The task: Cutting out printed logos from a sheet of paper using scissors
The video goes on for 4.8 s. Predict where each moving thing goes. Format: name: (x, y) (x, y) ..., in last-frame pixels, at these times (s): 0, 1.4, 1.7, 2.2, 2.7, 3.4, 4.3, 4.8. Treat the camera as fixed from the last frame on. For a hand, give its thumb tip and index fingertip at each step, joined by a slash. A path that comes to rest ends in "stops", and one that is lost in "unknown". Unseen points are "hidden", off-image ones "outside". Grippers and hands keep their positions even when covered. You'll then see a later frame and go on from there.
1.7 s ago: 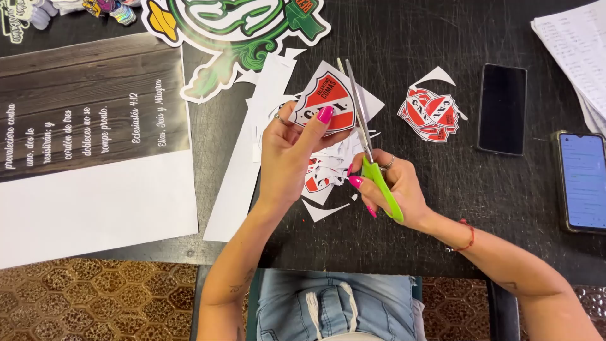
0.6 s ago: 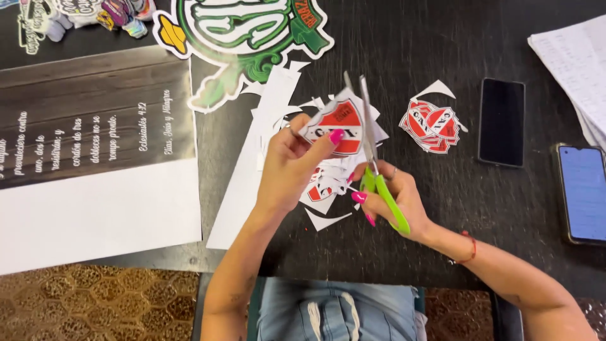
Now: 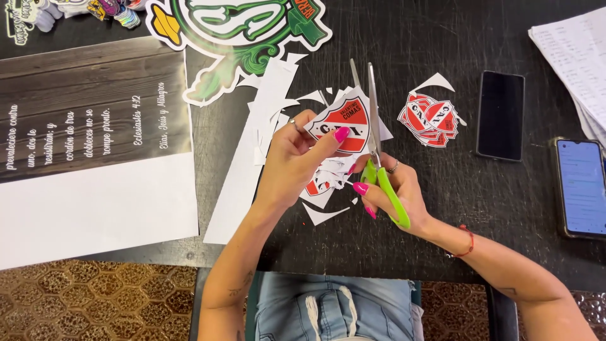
green-handled scissors: (376, 163) (373, 166) (372, 165) (369, 165) (365, 171) (370, 164) stops
red shield logo cutout: (343, 126) (335, 120) (332, 121) (331, 120) (308, 92) (329, 115) (330, 115) (335, 118)
left hand: (343, 137)/(339, 133) (341, 132)/(334, 126) (338, 127)/(331, 121) (339, 129)/(333, 118) (299, 105)/(297, 111) (320, 122)/(313, 127) (322, 123)/(315, 128) (328, 126)/(322, 132)
right hand: (358, 189)/(355, 174) (357, 188)/(355, 180) (357, 187)/(355, 179) (353, 186)/(351, 179) (348, 195)/(346, 184) (359, 198)/(351, 177) stops

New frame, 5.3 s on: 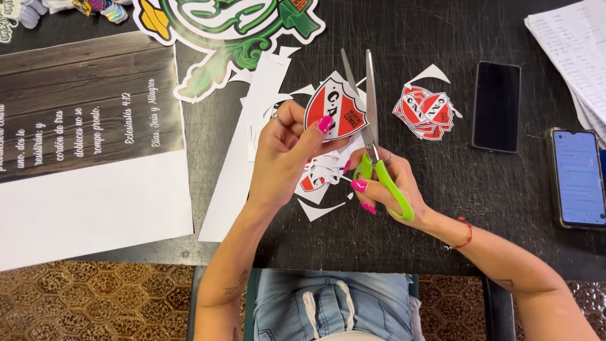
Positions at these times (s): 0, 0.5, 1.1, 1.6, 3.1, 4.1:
green-handled scissors: (373, 154) (376, 151) (371, 154) (359, 159) (357, 164) (366, 159)
red shield logo cutout: (334, 110) (340, 112) (333, 105) (319, 116) (315, 122) (330, 121)
left hand: (329, 118)/(323, 125) (342, 122)/(335, 129) (320, 114)/(315, 118) (307, 123)/(301, 124) (310, 122)/(303, 127) (320, 131)/(312, 136)
right hand: (355, 185)/(350, 170) (358, 181)/(352, 168) (354, 184)/(347, 170) (351, 194)/(345, 174) (349, 196)/(344, 181) (355, 191)/(348, 176)

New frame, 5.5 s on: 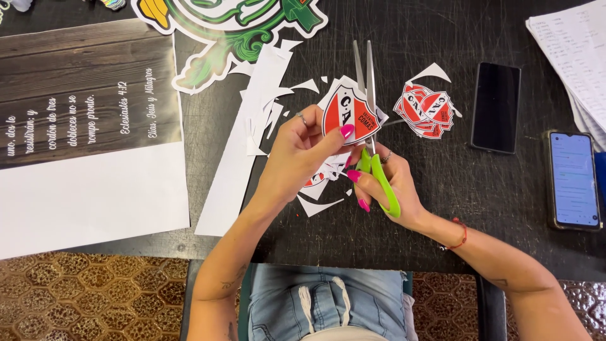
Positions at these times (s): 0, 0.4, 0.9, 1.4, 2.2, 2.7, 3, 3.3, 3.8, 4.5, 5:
red shield logo cutout: (348, 116) (321, 114) (322, 117) (330, 119) (340, 124) (350, 124) (354, 126) (360, 127) (327, 114) (320, 141) (320, 143)
left hand: (354, 129)/(345, 134) (314, 116)/(310, 117) (315, 121)/(311, 120) (324, 122)/(321, 124) (334, 128)/(329, 133) (347, 134)/(338, 141) (359, 139)/(349, 147) (366, 144)/(361, 147) (324, 121)/(332, 104) (316, 146)/(337, 122) (315, 145)/(336, 121)
right hand: (351, 175)/(350, 166) (347, 188)/(343, 172) (349, 188)/(346, 169) (348, 187)/(343, 172) (353, 183)/(347, 171) (353, 181)/(349, 171) (352, 178)/(350, 171) (351, 179)/(348, 171) (358, 181)/(352, 159) (360, 187)/(350, 166) (361, 188)/(351, 169)

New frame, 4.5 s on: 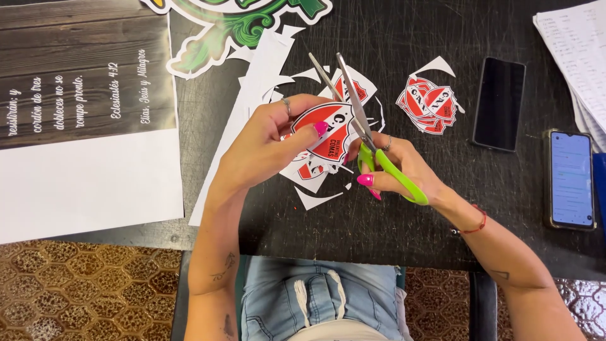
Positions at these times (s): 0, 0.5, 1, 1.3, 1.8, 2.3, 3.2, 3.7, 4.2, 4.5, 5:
green-handled scissors: (368, 143) (369, 144) (368, 146) (369, 145) (374, 146) (374, 144) (362, 158) (411, 151) (482, 108) (384, 177) (386, 140)
red shield logo cutout: (325, 131) (325, 132) (327, 132) (331, 132) (340, 129) (346, 127) (440, 96) stops
paper strip printed with red shield logos: (327, 106) (327, 106) (327, 106) (327, 106) (327, 106) (327, 106) (327, 106) (359, 122) (325, 110) (287, 97) (410, 115)
left hand: (320, 136)/(342, 111) (319, 135)/(341, 110) (323, 134)/(341, 109) (326, 133)/(341, 107) (336, 135)/(351, 111) (346, 135)/(359, 114) (386, 29)/(387, 43) (339, 84)/(342, 69) (199, 17)/(184, 16) (252, 85)/(229, 66) (317, 106)/(306, 91)
right hand: (363, 180)/(353, 158) (363, 181)/(353, 161) (359, 180)/(351, 162) (360, 180)/(353, 162) (361, 177)/(356, 164) (358, 173)/(351, 159) (353, 178)/(340, 168) (389, 176)/(377, 155) (462, 118)/(452, 99) (374, 207)/(359, 182) (364, 165)/(365, 144)

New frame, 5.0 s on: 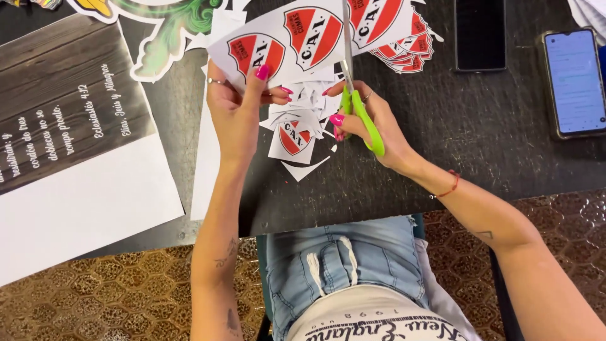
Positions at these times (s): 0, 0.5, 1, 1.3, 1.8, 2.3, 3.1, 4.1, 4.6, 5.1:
green-handled scissors: (349, 87) (354, 83) (352, 83) (350, 91) (322, 122) (325, 116) (327, 120) (297, 113) (331, 77) (370, 33)
paper strip printed with red shield logos: (308, 40) (311, 40) (301, 38) (294, 42) (266, 41) (290, 68) (258, 75) (220, 50) (235, 29) (290, 64)
paper square with red shield logo: (377, 17) (380, 9) (367, 8) (361, 16) hidden hidden hidden hidden hidden hidden
paper square with red shield logo: hidden hidden hidden hidden hidden (317, 49) (308, 59) (301, 93) hidden hidden
left hand: (264, 68)/(250, 56) (266, 75)/(252, 62) (254, 73)/(238, 61) (246, 69)/(231, 58) (244, 71)/(241, 62) (275, 92)/(271, 79) (265, 81)/(260, 72) (231, 65)/(240, 59) (246, 43)/(257, 24) (300, 82)/(304, 66)
right hand: (333, 119)/(330, 97) (338, 114)/(332, 89) (338, 115)/(338, 99) (338, 119)/(335, 108) (313, 155)/(308, 124) (311, 148)/(309, 122) (317, 147)/(317, 138) (313, 124)/(280, 148) (344, 106)/(314, 103) (409, 46)/(341, 53)

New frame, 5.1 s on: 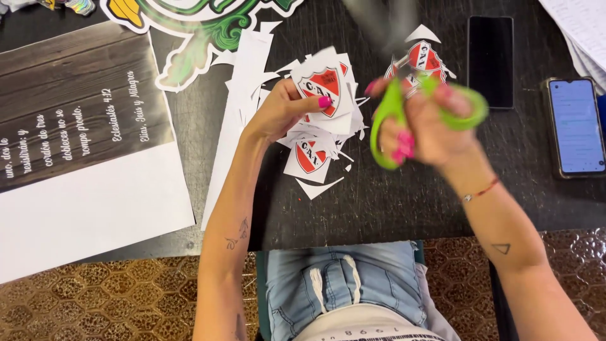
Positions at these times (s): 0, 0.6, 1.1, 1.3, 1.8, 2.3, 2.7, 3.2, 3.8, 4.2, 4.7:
green-handled scissors: (405, 71) (352, 116) (350, 123) (350, 123) (351, 123) (353, 125) (354, 128) (359, 128) (358, 131) stops
paper strip printed with red shield logos: (322, 90) (292, 67) (310, 89) (311, 89) (311, 89) (311, 89) (315, 89) (320, 91) (315, 88) (310, 88) (306, 89)
left hand: (327, 107)/(332, 92) (305, 79)/(302, 68) (326, 94)/(320, 87) (327, 99)/(323, 89) (327, 95)/(322, 87) (329, 96)/(323, 86) (331, 98)/(325, 85) (338, 101)/(331, 90) (331, 97)/(327, 88) (329, 103)/(325, 92) (323, 108)/(319, 94)
right hand: (443, 88)/(373, 86) (339, 151)/(336, 119) (335, 153)/(335, 131) (336, 153)/(336, 131) (336, 153)/(336, 131) (339, 153)/(338, 133) (338, 153)/(338, 137) (344, 153)/(344, 138) (345, 154)/(341, 141) (346, 156)/(342, 143) (344, 160)/(342, 148)

